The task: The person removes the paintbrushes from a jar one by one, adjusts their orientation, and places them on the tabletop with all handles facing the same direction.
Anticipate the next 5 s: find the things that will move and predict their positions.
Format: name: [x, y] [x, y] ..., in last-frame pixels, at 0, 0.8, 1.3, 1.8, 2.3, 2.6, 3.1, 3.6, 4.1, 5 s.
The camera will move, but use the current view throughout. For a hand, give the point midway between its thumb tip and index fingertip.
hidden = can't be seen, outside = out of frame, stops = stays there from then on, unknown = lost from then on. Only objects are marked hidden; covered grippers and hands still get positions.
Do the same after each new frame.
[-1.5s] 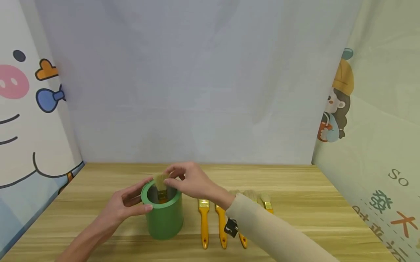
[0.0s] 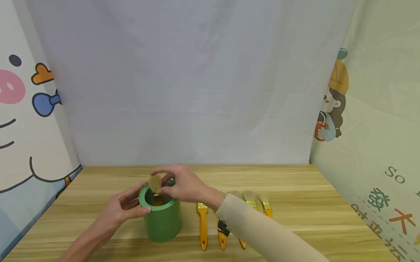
small yellow-handled paintbrush: [157, 196] [165, 185] [169, 176] [174, 165] [193, 165] [207, 182] [223, 200] [246, 207] [269, 209] [287, 217]
right hand: [155, 181] [161, 163] [166, 153] [175, 140] [193, 137] [203, 153] [217, 170] [239, 176] [259, 180] [273, 189]

